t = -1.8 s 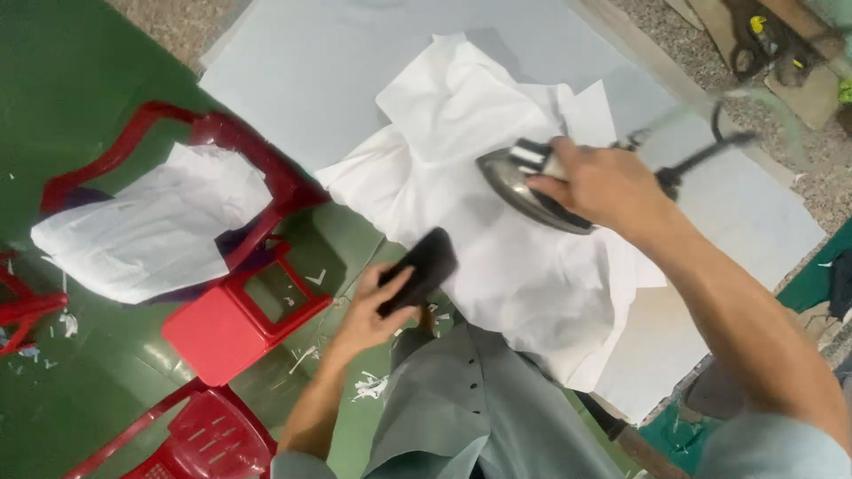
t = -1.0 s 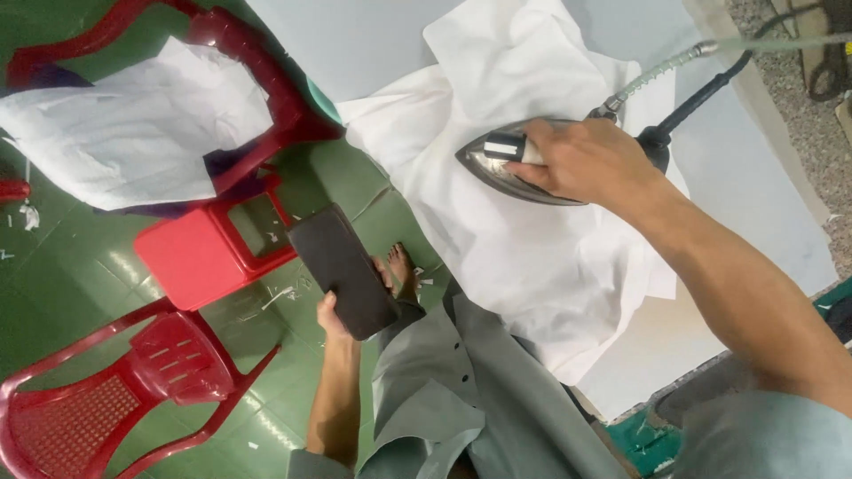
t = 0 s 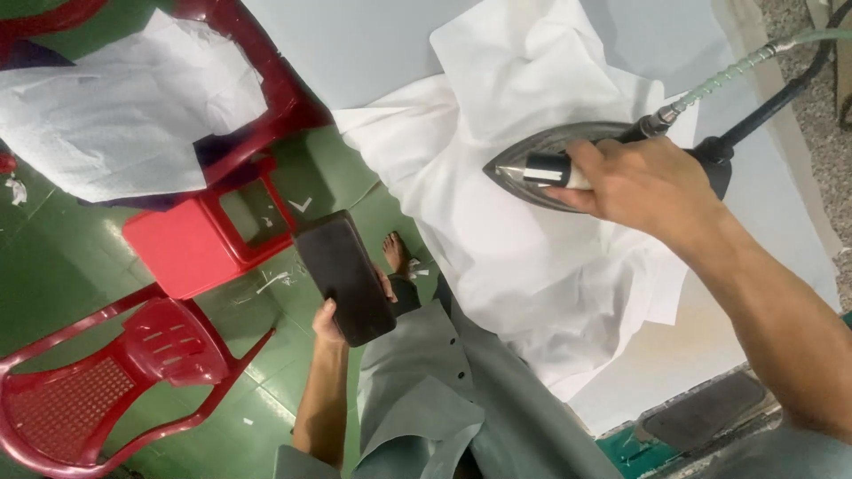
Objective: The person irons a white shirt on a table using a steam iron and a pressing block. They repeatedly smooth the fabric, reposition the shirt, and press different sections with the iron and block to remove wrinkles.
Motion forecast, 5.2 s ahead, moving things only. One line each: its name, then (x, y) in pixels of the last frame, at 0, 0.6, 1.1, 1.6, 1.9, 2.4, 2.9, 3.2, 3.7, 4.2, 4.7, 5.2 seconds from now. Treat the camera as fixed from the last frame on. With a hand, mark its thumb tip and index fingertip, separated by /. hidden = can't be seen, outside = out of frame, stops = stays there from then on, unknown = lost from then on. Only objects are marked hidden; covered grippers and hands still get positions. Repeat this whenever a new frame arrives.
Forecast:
steam iron: (586, 170) (540, 243) (598, 232) (731, 348) (776, 281) (798, 294) stops
black pressing block: (345, 278) (336, 209) (341, 196) (565, 178) (552, 187) (556, 202) outside outside stops
white short-sleeved shirt: (526, 206) (526, 206) (526, 206) (526, 206) (526, 206) (526, 206) (526, 206) (530, 201) (556, 191) (550, 189) (523, 176) (524, 180)
left hand: (337, 303)/(374, 270) (326, 216)/(381, 203) (359, 200)/(373, 177) (604, 222)/(634, 188) (595, 232)/(622, 197) (578, 246)/(616, 218) outside (517, 25)/outside outside (447, 116)/(427, 99) (439, 209)/(440, 178) (438, 253)/(430, 250)
right hand: (552, 192)/(581, 148) (491, 268)/(524, 236) (559, 240)/(600, 224) (781, 338)/(790, 355) (839, 254)/(848, 278) (748, 313)/(830, 324) (595, 281)/(607, 282) (607, 222)/(616, 230) (709, 233)/(697, 251) (540, 244)/(580, 241) (624, 236)/(656, 228) (665, 227)/(667, 235)

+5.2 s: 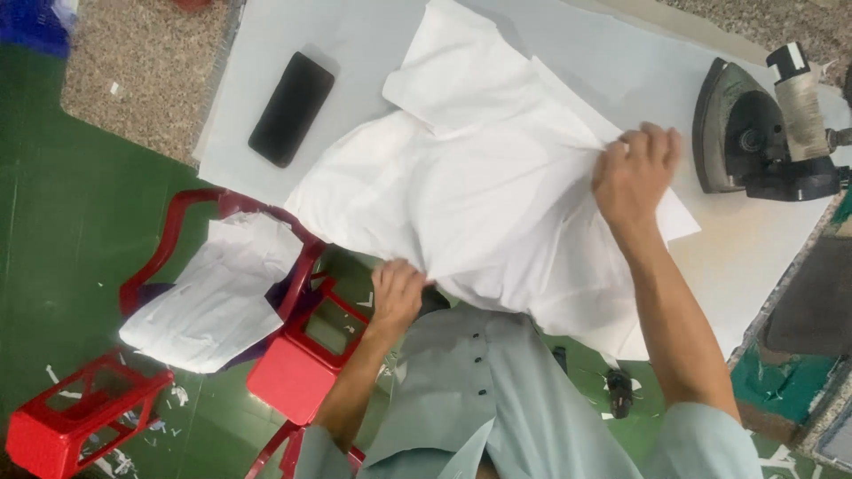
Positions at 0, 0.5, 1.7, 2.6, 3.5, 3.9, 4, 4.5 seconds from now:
steam iron: (762, 136) (762, 136) (762, 136) (749, 132) (446, 195) (490, 187) (499, 184) (687, 182)
white short-sleeved shirt: (493, 186) (508, 189) stops
left hand: (434, 281)/(427, 282) (446, 236)/(421, 206) (520, 195)/(523, 146) (533, 303)/(528, 265) (463, 262)/(417, 236) (468, 262)/(424, 233) (468, 261)/(424, 233) (482, 242)/(442, 203)
right hand: (606, 156)/(612, 161) (457, 151)/(464, 134) (546, 241)/(575, 215) (750, 100)/(772, 88) (406, 197)/(440, 180) (455, 184)/(488, 171) (466, 181)/(497, 169) (683, 138)/(720, 144)

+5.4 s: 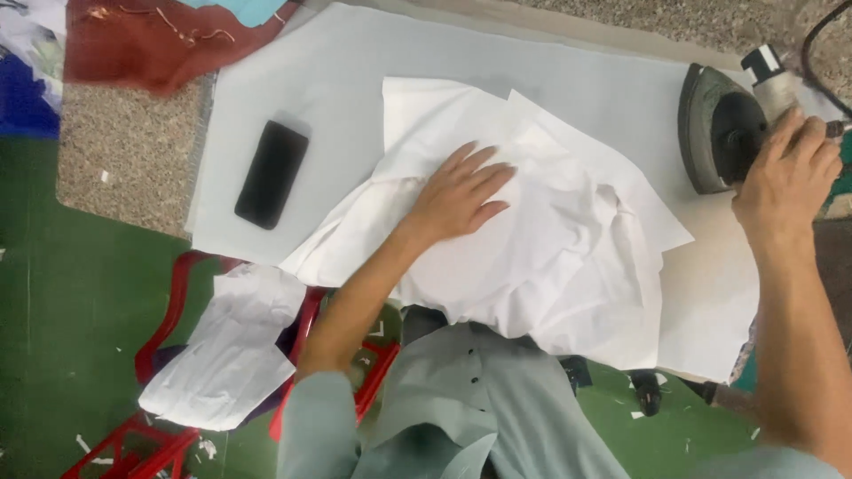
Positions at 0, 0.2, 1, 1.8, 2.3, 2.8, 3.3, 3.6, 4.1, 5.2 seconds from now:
steam iron: (739, 130) (740, 126) (495, 208) (743, 136) (748, 147) stops
black pressing block: (272, 174) (272, 174) (272, 174) (272, 174) (299, 95) (481, 14) stops
white short-sleeved shirt: (499, 226) (499, 226) (499, 226) (499, 226) (493, 219) (498, 231) (471, 225) (438, 235) (436, 228) (478, 218)
left hand: (504, 199)/(511, 172) (492, 122)/(473, 94) (454, 271)/(414, 237) (344, 216)/(313, 194) (321, 117)/(299, 74) (460, 107)/(453, 75) (276, 95)/(259, 96) (249, 171)/(223, 148) (458, 161)/(457, 138) (351, 290)/(339, 287)
right hand: (761, 160)/(805, 105) (740, 156)/(803, 108) (467, 209)/(494, 187) (759, 81)/(796, 100) (623, 207)/(649, 198) (456, 312)/(470, 312) (408, 347)/(420, 353) (464, 332)/(469, 316) (558, 296)/(562, 278) (479, 335)/(483, 338)

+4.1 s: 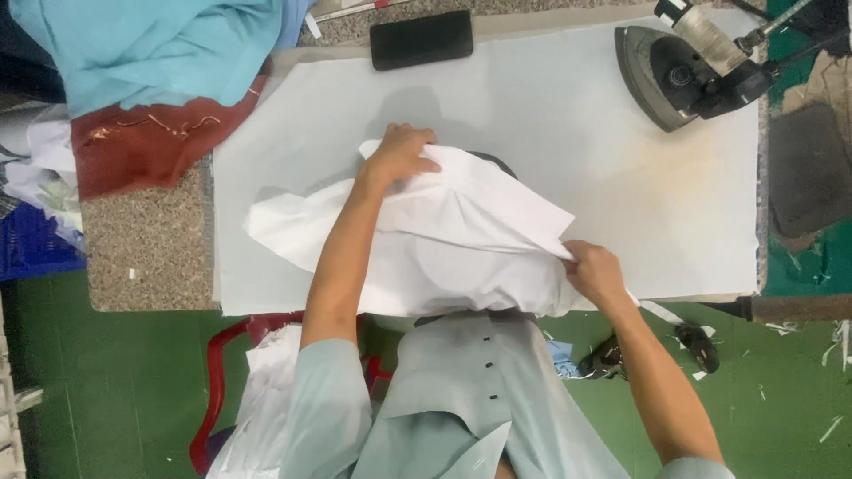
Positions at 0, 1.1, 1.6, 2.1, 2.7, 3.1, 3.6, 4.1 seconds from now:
steam iron: (686, 75) (686, 75) (686, 75) (678, 71) (563, 179) (449, 199) (510, 237) (433, 234)
white short-sleeved shirt: (439, 239) (475, 219) (463, 221) stops
left hand: (439, 166)/(433, 149) (378, 312)/(366, 312) (459, 243)/(451, 202) (599, 262)/(585, 222) (439, 225)/(409, 194) (430, 240)/(392, 210) (426, 239)/(395, 209) (348, 298)/(308, 264)
right hand: (568, 260)/(566, 243) (507, 317)/(512, 320) (495, 228)/(512, 195) (725, 77)/(734, 42) (553, 162)/(574, 137) (409, 193)/(432, 185) (485, 218)/(518, 213) (396, 251)/(416, 235)

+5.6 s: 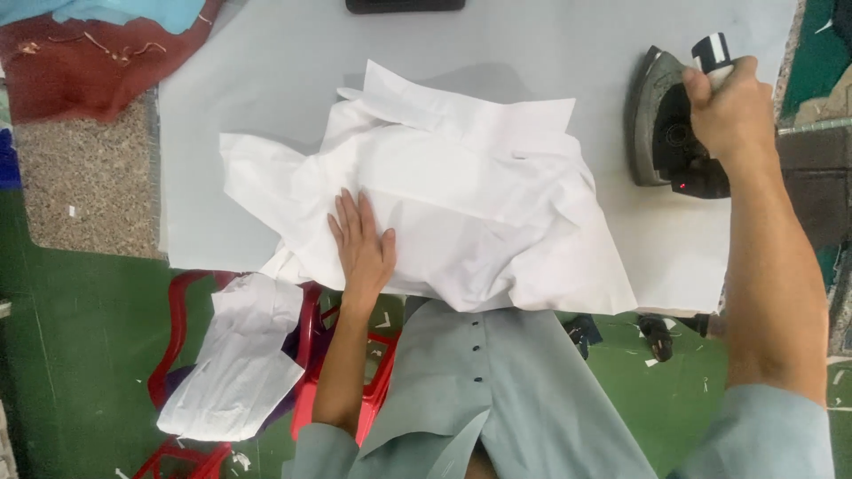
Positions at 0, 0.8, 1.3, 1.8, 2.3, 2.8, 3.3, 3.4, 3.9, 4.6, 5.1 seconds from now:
steam iron: (682, 126) (687, 127) (687, 127) (687, 127) (687, 127) (693, 117) (645, 118) (573, 134) (423, 165) (379, 200) (413, 201)
white short-sleeved shirt: (433, 200) (448, 194) (449, 182) (459, 180) (419, 194) stops
left hand: (390, 227)/(360, 192) (446, 84)/(441, 69) (320, 151)/(299, 137) (273, 188)/(254, 183) (399, 211)/(391, 174) (494, 194)/(469, 143) (437, 243)/(412, 205) (422, 230)/(388, 196) (420, 240)/(365, 210) (428, 275)/(356, 233) (432, 272)/(358, 231)
right hand: (691, 66)/(726, 82) (592, 215)/(598, 212) (455, 286)/(475, 266) (436, 317)/(442, 317) (423, 229)/(430, 197) (680, 160)/(747, 122) (635, 101)/(656, 78) (553, 135)/(582, 106) (378, 155)/(408, 140) (331, 213)/(359, 197) (373, 215)/(399, 200)

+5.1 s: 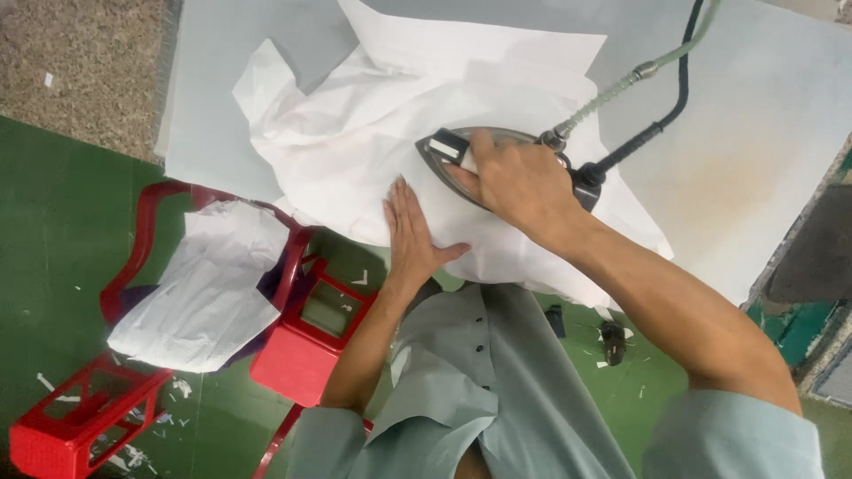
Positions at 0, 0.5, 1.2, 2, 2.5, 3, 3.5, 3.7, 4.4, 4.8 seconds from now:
steam iron: (499, 168) (522, 189) (544, 162) (661, 179) (732, 130) (732, 144) stops
white short-sleeved shirt: (446, 153) (446, 153) (446, 153) (446, 153) (446, 153) (449, 159) (432, 136) (436, 143) (483, 129) (484, 139)
left hand: (474, 245)/(408, 184) (470, 248)/(406, 185) (467, 223)/(435, 168) (479, 220)/(445, 173) (474, 222)/(443, 176) (386, 199)/(380, 196) (309, 148)/(295, 146) (353, 114)/(342, 92) outside (410, 169)/(415, 117)
right hand: (458, 172)/(489, 163) (486, 195)/(517, 189) (527, 137)/(565, 134) (690, 147)/(715, 160) (739, 174)/(808, 120) (500, 64)/outside outside (554, 108)/(596, 63) (658, 161)/(696, 139) (482, 268)/(502, 251)

